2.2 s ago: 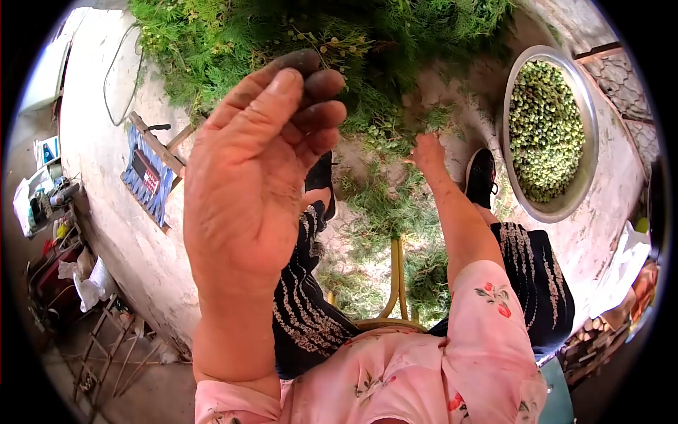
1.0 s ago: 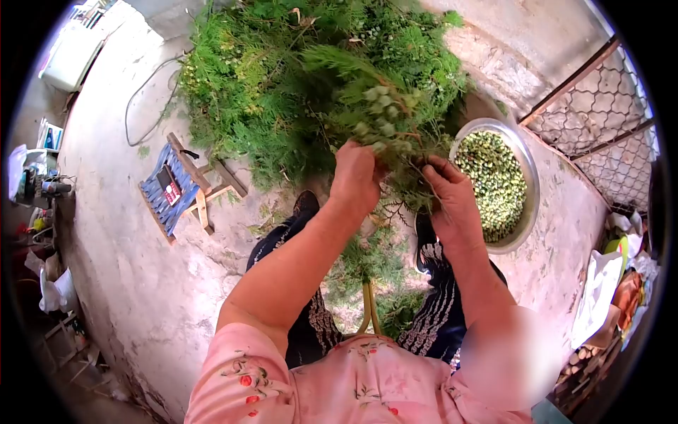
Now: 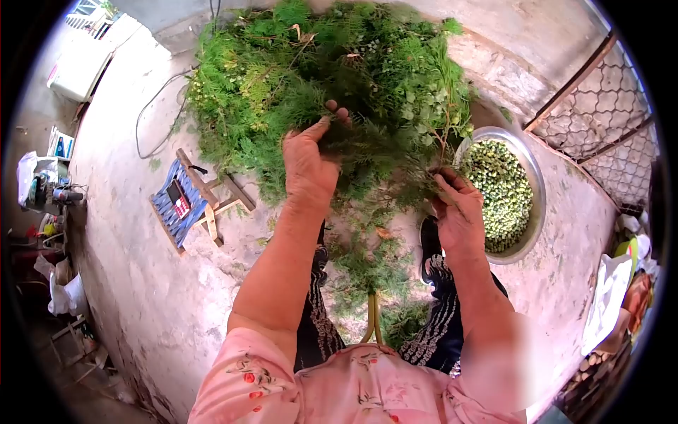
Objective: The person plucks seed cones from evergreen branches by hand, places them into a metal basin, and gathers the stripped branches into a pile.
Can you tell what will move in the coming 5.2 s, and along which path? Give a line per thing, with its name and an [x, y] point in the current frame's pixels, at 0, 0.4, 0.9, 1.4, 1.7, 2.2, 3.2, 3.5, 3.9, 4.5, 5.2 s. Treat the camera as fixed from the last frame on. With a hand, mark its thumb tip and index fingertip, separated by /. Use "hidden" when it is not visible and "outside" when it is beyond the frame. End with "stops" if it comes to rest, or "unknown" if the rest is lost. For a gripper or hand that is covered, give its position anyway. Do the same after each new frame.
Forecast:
evergreen branch with seed cones: [422, 154] [420, 157] [426, 142] [395, 132] [416, 135] [412, 136] [467, 154] [465, 159] [452, 156] [461, 154] [448, 146]
left hand: [324, 115]/[318, 104] [303, 111]/[322, 109] [412, 160]/[411, 155] [412, 152]/[404, 143] [421, 159]/[413, 150] [415, 157]/[411, 154] [429, 178]/[425, 176] [433, 173]/[426, 174] [426, 160]/[421, 157] [427, 169]/[421, 161] [422, 162]/[416, 160]
right hand: [439, 177]/[440, 168] [442, 175]/[444, 162] [416, 177]/[415, 166] [436, 163]/[432, 160] [448, 150]/[438, 153] [451, 155]/[446, 148] [532, 161]/[525, 150] [479, 153]/[466, 147] [453, 164]/[451, 151] [446, 162]/[439, 155] [448, 163]/[438, 152]

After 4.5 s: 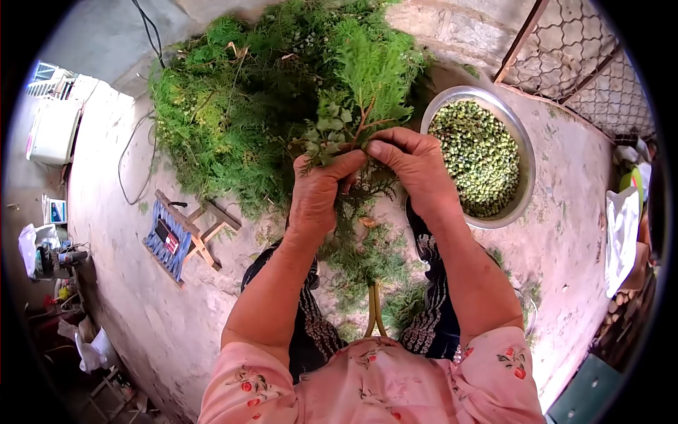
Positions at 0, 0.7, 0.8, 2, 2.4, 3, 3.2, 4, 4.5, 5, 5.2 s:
evergreen branch with seed cones: [355, 138] [340, 134] [343, 137] [316, 140] [317, 135] [309, 137] [326, 141] [350, 137] [346, 130] [371, 145] [382, 155]
left hand: [359, 157]/[350, 150] [350, 151]/[344, 151] [353, 152]/[345, 153] [344, 143]/[336, 146] [349, 146]/[348, 146] [342, 145]/[339, 145] [340, 145]/[339, 161] [350, 144]/[344, 142] [344, 138]/[349, 146] [392, 156]/[382, 149] [397, 160]/[394, 157]
right hand: [375, 144]/[368, 138] [375, 145]/[364, 135] [376, 143]/[364, 138] [394, 127]/[396, 116] [366, 145]/[368, 138] [361, 148]/[356, 140] [373, 145]/[365, 141] [509, 131]/[506, 128] [465, 148]/[468, 135] [455, 139]/[449, 130] [416, 170]/[414, 165]

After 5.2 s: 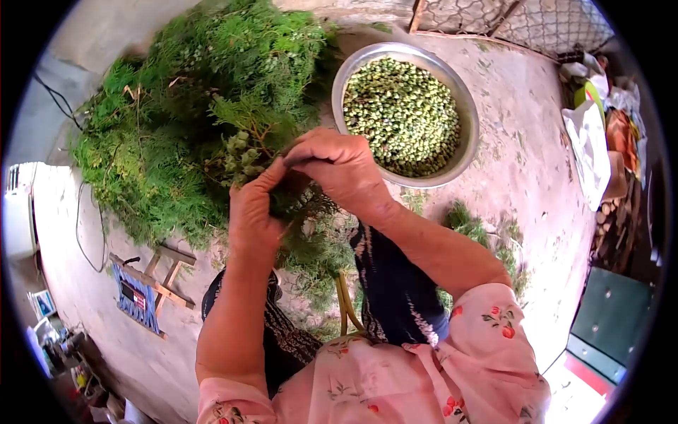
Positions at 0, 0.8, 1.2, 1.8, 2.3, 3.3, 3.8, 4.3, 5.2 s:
evergreen branch with seed cones: [265, 159] [229, 165] [235, 178] [232, 166] [227, 161] [253, 162] [250, 165] [259, 161] [259, 157]
left hand: [282, 159]/[282, 155] [251, 189]/[234, 174] [241, 183]/[242, 179] [229, 183]/[234, 181] [223, 179]/[225, 178] [250, 171]/[253, 171] [242, 170]/[247, 173] [254, 168]/[256, 170] [256, 168]/[258, 172]
right hand: [302, 165]/[295, 162] [261, 208]/[259, 187] [342, 140]/[334, 126] [359, 127]/[353, 126] [353, 95]/[354, 92] [394, 114]/[393, 114] [416, 191]/[415, 188] [393, 135]/[394, 129] [383, 144]/[381, 142]

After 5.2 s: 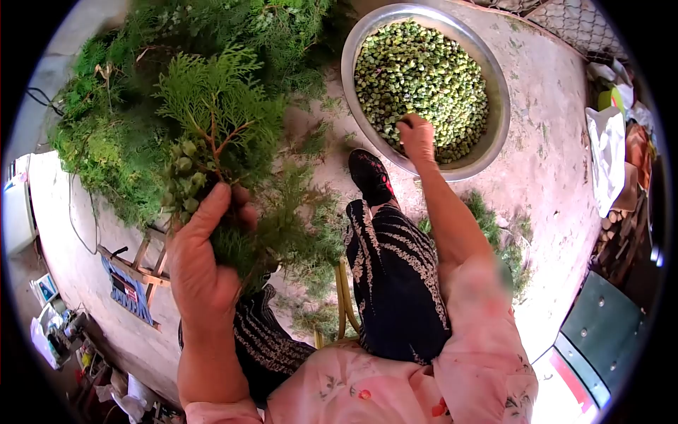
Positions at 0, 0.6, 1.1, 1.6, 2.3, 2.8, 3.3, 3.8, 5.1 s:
evergreen branch with seed cones: [228, 170] [273, 186] [207, 380] [259, 414] [295, 369] [302, 346] [302, 346] [298, 342] [296, 353]
left hand: [224, 189]/[228, 193] [301, 234]/[257, 186] [271, 398]/[248, 384] [297, 420]/[284, 412] [304, 379]/[298, 363] [310, 359]/[309, 347] [310, 358]/[313, 344] [322, 360]/[318, 345] [306, 362]/[308, 355]
right hand: [401, 124]/[399, 122] [375, 246]/[365, 218] outside outside [328, 393]/[324, 385] [318, 360]/[316, 353] [322, 361]/[324, 361] [339, 350]/[335, 345] [332, 349]/[322, 344]

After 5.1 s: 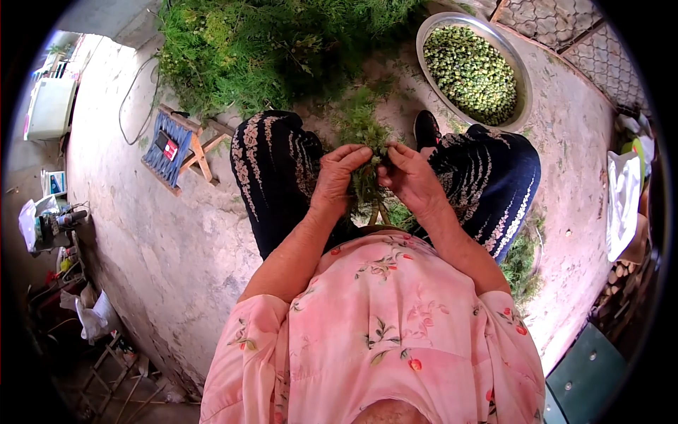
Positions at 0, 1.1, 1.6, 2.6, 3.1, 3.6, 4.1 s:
left hand: [367, 151]/[369, 150] [379, 157]/[378, 153] [380, 162]/[379, 155] [367, 155]/[370, 152] [365, 149]/[367, 153] [372, 154]/[371, 159] [366, 151]/[363, 157]
right hand: [392, 149]/[383, 146] [395, 148]/[392, 143] [401, 142]/[397, 138] [383, 153]/[377, 147] [397, 140]/[393, 137] [395, 143]/[390, 147] [405, 141]/[400, 136]

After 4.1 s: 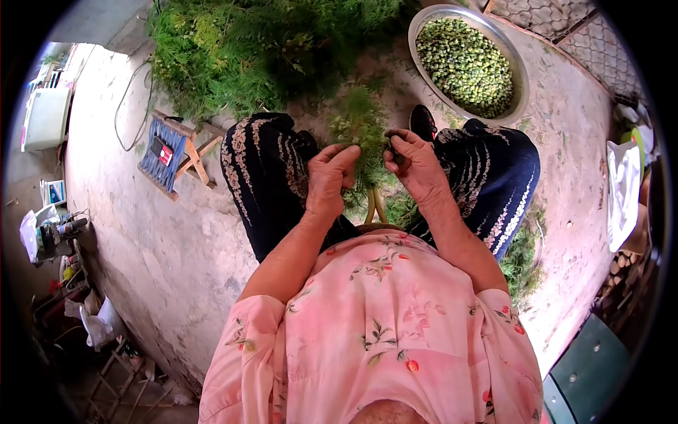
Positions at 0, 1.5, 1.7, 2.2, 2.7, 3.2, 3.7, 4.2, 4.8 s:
evergreen branch with seed cones: [362, 132] [358, 136] [362, 136] [359, 136] [361, 133] [364, 135] [362, 134] [347, 123] [360, 125]
left hand: [357, 150]/[353, 156] [369, 158]/[360, 172] [370, 159]/[357, 170] [363, 163]/[353, 168] [366, 168]/[359, 171] [363, 171]/[358, 173] [374, 160]/[372, 164] [348, 149]/[341, 147] [354, 152]/[351, 148]
right hand: [396, 138]/[391, 133] [379, 141]/[373, 139] [384, 140]/[380, 140] [402, 138]/[400, 134] [393, 142]/[390, 144] [402, 144]/[397, 138] [387, 151]/[381, 147] [514, 79]/[508, 74] [403, 128]/[398, 129]

